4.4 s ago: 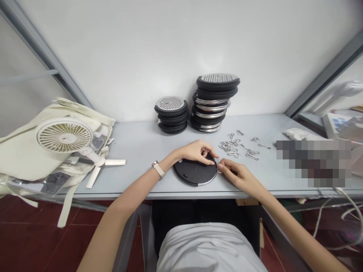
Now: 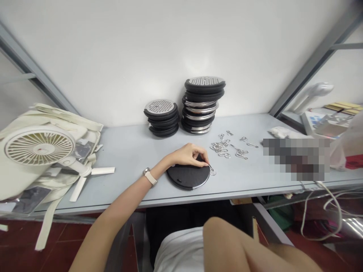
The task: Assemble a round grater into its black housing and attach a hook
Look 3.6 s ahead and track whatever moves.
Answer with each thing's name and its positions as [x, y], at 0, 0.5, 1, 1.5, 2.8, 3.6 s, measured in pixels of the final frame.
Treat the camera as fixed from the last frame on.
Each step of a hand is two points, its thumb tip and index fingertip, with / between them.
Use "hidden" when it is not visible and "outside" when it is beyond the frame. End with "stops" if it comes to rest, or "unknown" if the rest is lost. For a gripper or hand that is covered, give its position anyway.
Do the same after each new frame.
small metal hook: [212, 170] [213, 164] [209, 160] [208, 158] [209, 162] [210, 161]
left hand: [208, 167]/[208, 165] [209, 163]/[208, 161] [208, 157]/[206, 155] [209, 157]/[206, 156] [206, 166]/[205, 161] [208, 168]/[205, 162]

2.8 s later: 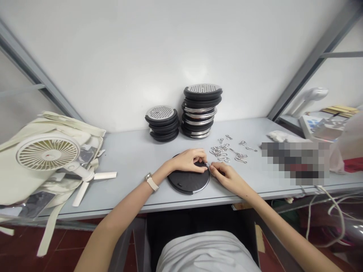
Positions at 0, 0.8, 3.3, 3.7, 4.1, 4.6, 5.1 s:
left hand: [206, 171]/[204, 165] [207, 172]/[205, 167] [225, 182]/[228, 178] [205, 169]/[212, 163] stops

